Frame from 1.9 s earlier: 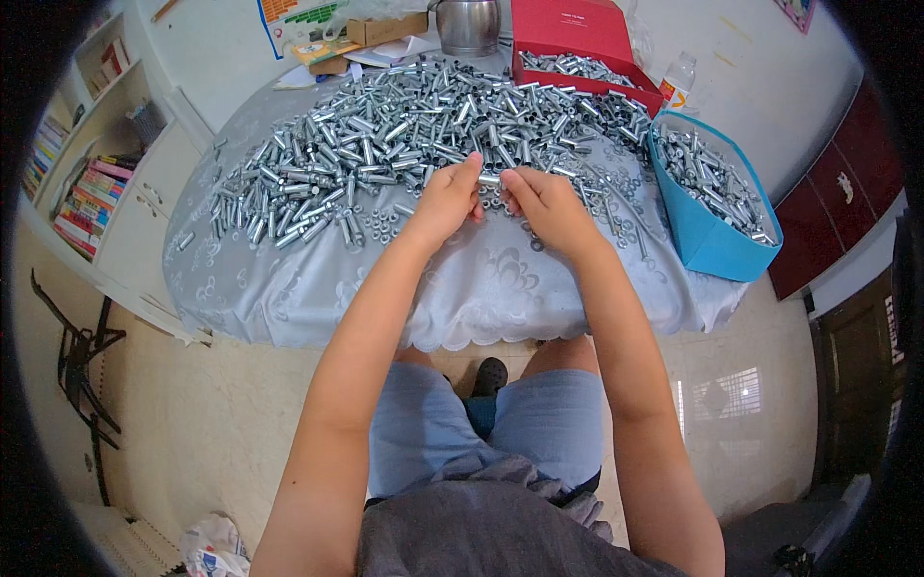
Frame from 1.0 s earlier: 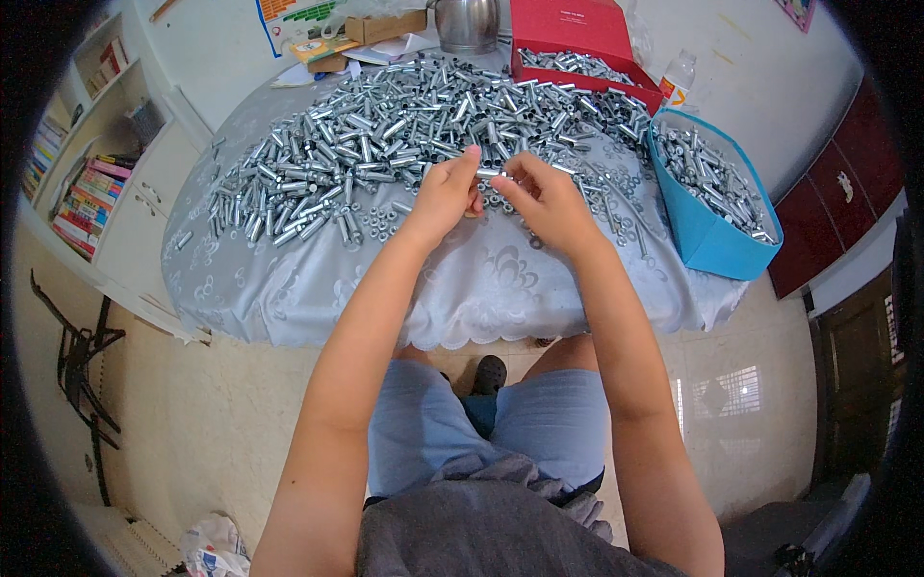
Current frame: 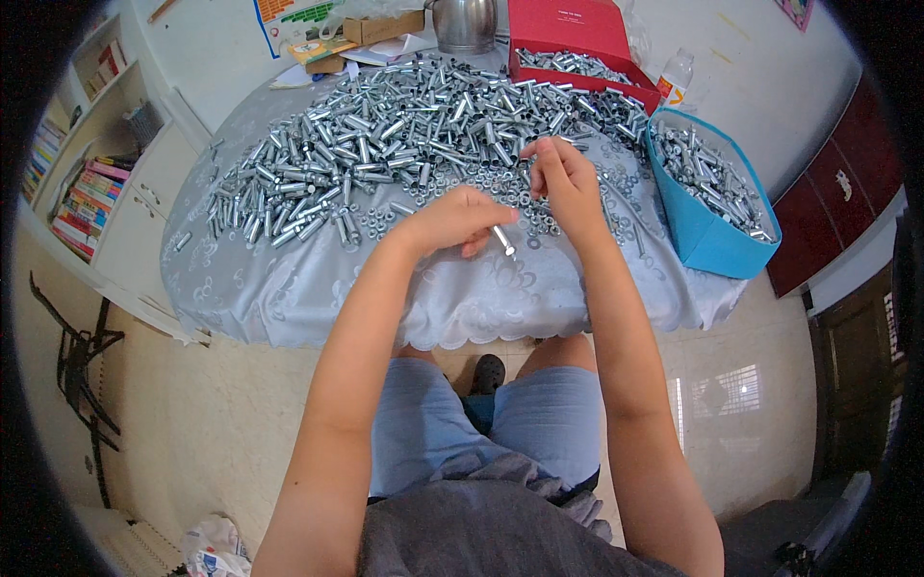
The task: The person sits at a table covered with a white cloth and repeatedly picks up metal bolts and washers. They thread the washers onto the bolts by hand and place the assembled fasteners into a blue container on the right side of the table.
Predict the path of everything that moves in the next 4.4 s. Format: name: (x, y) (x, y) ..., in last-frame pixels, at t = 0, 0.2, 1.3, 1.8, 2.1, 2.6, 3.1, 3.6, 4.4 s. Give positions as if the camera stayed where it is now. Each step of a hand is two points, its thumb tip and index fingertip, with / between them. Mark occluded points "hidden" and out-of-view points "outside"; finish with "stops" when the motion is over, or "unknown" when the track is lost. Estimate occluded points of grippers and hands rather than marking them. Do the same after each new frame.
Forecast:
silver expansion bolt: (501, 238) (441, 111) hidden hidden hidden hidden hidden hidden hidden
silver expansion bolt: hidden hidden (542, 170) (535, 182) (532, 177) (541, 156) (517, 157) (508, 163) (488, 174)
left hand: (514, 205)/(488, 231) (415, 119)/(467, 150) (490, 175)/(486, 160) (457, 175)/(453, 158) (427, 166)/(414, 144) (452, 171)/(441, 162) (501, 186)/(488, 171) (502, 185)/(491, 170) (481, 154)/(481, 145)
right hand: (541, 144)/(526, 160) (546, 137)/(527, 153) (548, 143)/(543, 155) (529, 188)/(535, 178) (535, 184)/(532, 171) (532, 162)/(533, 139) (523, 158)/(519, 131) (519, 158)/(521, 140) (490, 199)/(484, 157)

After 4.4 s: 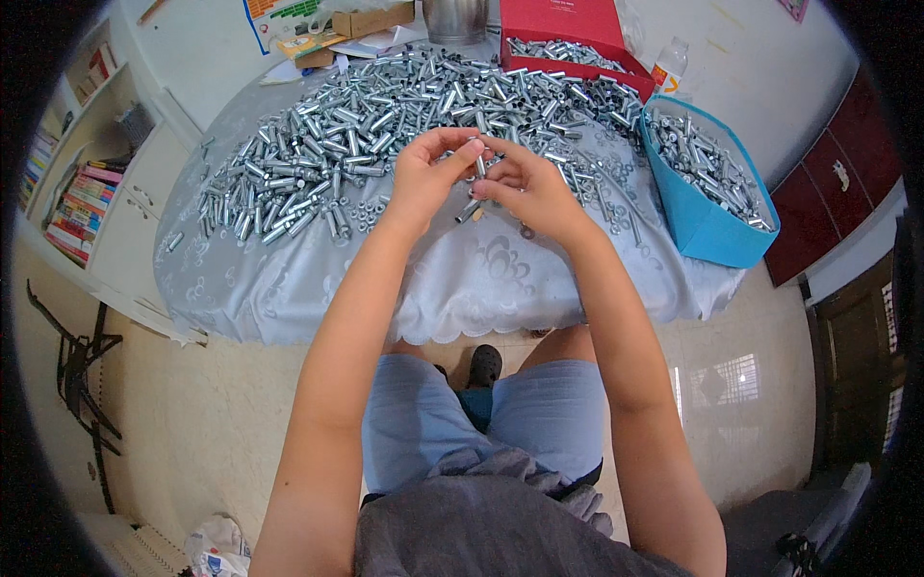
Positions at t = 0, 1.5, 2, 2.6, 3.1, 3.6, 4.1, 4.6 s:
silver expansion bolt: (481, 164) (439, 140) (448, 143) (469, 155) (467, 155) (467, 155) (466, 160) (454, 149)
small metal washer: hidden (526, 212) (485, 171) (489, 151) (485, 154) (483, 155) (476, 159) hidden
left hand: (474, 144)/(474, 135) (439, 128)/(446, 158) (444, 131)/(450, 166) (459, 139)/(457, 167) (457, 138)/(451, 168) (457, 136)/(451, 164) (463, 143)/(459, 170) (448, 133)/(441, 163)
right hand: (483, 190)/(477, 147) (528, 221)/(528, 209) (489, 177)/(492, 166) (492, 158)/(493, 151) (491, 155)/(495, 155) (488, 160)/(490, 159) (485, 170)/(486, 158) (489, 188)/(488, 179)

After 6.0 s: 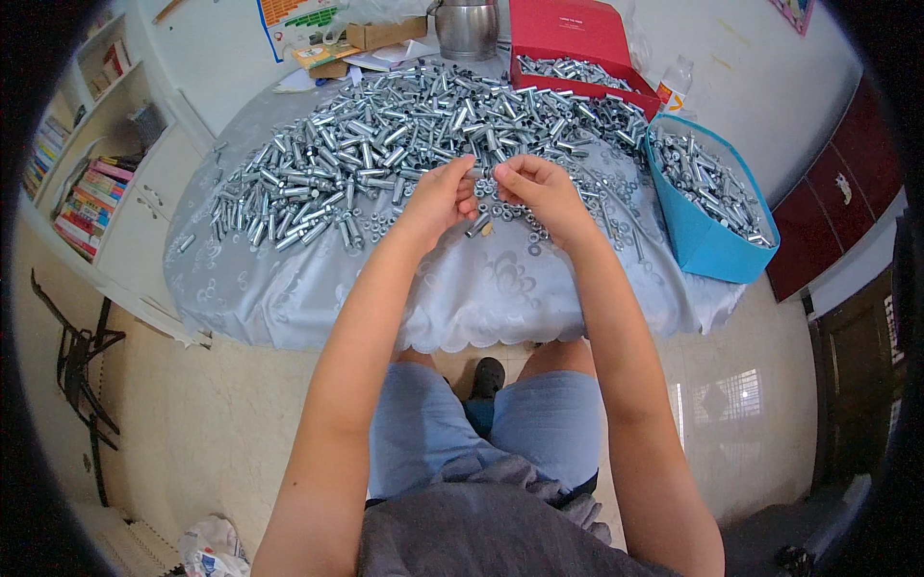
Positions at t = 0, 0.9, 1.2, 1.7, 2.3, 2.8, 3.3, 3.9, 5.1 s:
silver expansion bolt: (478, 172) (472, 166) (454, 159) (451, 157) (458, 163) (474, 168) (484, 171) stops
small hex nut: hidden hidden hidden (490, 206) (491, 176) (489, 165) (501, 168) stops
left hand: (472, 157)/(463, 183) (461, 151)/(457, 180) (447, 146)/(443, 175) (443, 145)/(441, 173) (451, 149)/(447, 178) (461, 153)/(456, 181) (471, 153)/(468, 183) stops
right hand: (497, 170)/(496, 179) (507, 164)/(506, 165) (499, 200)/(496, 194) (503, 214)/(492, 202) (493, 188)/(496, 173) (496, 177)/(494, 162) (500, 167)/(499, 183) (488, 177)/(497, 166) (496, 172)/(506, 176)

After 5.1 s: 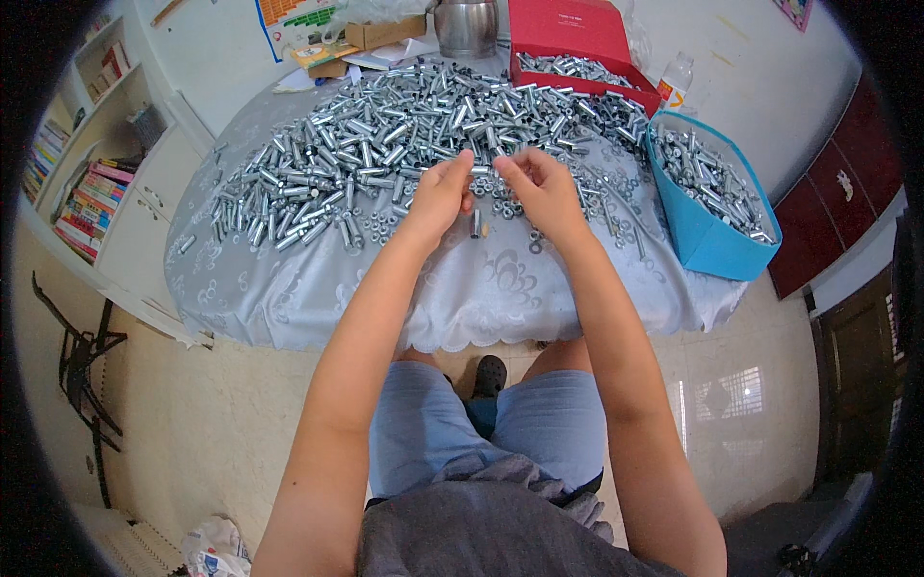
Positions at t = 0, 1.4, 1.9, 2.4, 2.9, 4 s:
silver expansion bolt: (482, 169) (484, 175) (480, 176) (489, 218) hidden hidden
silver metal sleeve: (476, 224) (476, 224) (476, 224) (476, 224) (476, 224) (475, 197)
small hex nut: (495, 167) (500, 178) (493, 178) (495, 229) hidden hidden
left hand: (469, 153)/(469, 182) (474, 155)/(474, 183) (476, 156)/(473, 186) (484, 174)/(466, 198) (406, 128)/(449, 151) (485, 207)/(477, 198)
right hand: (495, 170)/(506, 174) (488, 184)/(494, 181) (491, 183)/(495, 193) (556, 131)/(529, 161) (550, 133)/(532, 161) (549, 185)/(554, 175)

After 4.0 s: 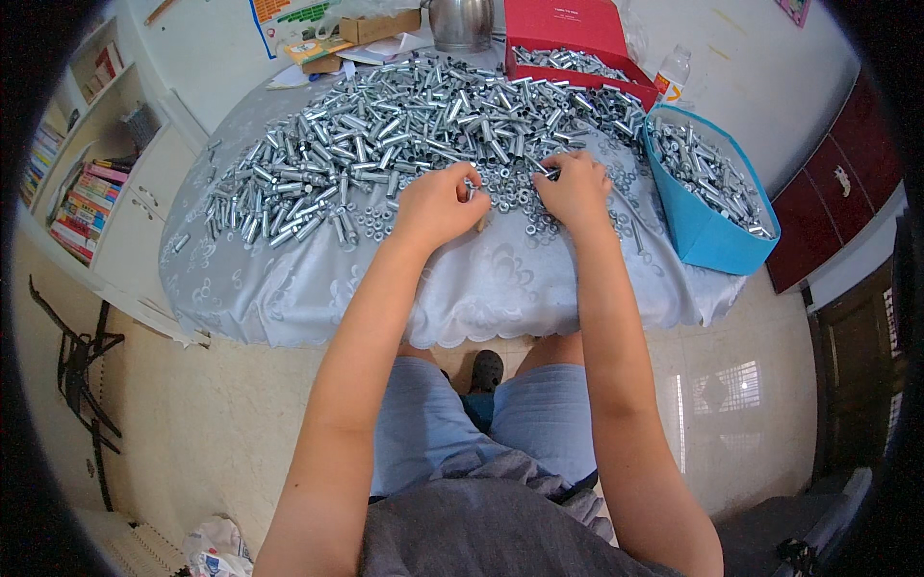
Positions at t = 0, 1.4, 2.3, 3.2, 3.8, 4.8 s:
silver metal sleeve: (471, 190) (482, 155) (482, 166) (474, 155) (449, 158) (451, 159)
silver threaded bolt: (541, 169) (506, 165) (497, 160) (487, 153) (460, 156) (464, 158)
left hand: (481, 201)/(473, 192) (474, 156)/(471, 145) (496, 175)/(483, 153) (458, 150)/(459, 170) (431, 145)/(433, 184) (435, 147)/(434, 181)
right hand: (545, 178)/(550, 169) (507, 169)/(508, 163) (497, 180)/(494, 145) (511, 146)/(501, 158) (532, 173)/(533, 167) (526, 187)/(524, 176)

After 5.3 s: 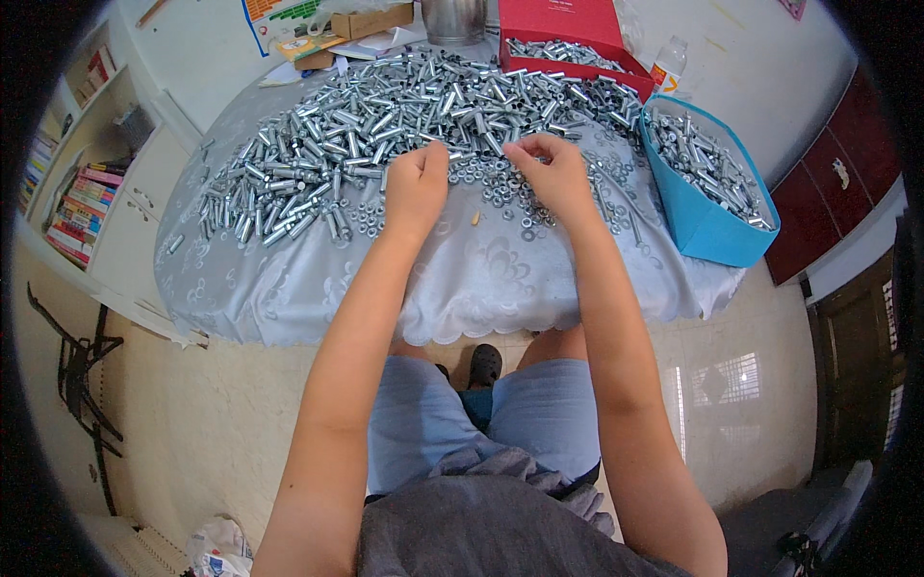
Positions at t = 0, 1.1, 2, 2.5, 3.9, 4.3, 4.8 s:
small metal washer: (505, 147) (487, 152) (485, 154) (491, 152) hidden hidden hidden
small hex nut: hidden hidden hidden hidden (489, 186) (483, 185) (483, 151)
left hand: (440, 145)/(436, 176) (454, 148)/(453, 180) (447, 147)/(451, 183) (458, 148)/(452, 181) (441, 140)/(447, 176) (444, 143)/(442, 174) (452, 147)/(452, 178)
right hand: (510, 153)/(516, 156) (493, 152)/(491, 156) (489, 158)/(486, 157) (493, 154)/(490, 158) (495, 193)/(498, 185) (487, 191)/(487, 180) (488, 155)/(484, 149)

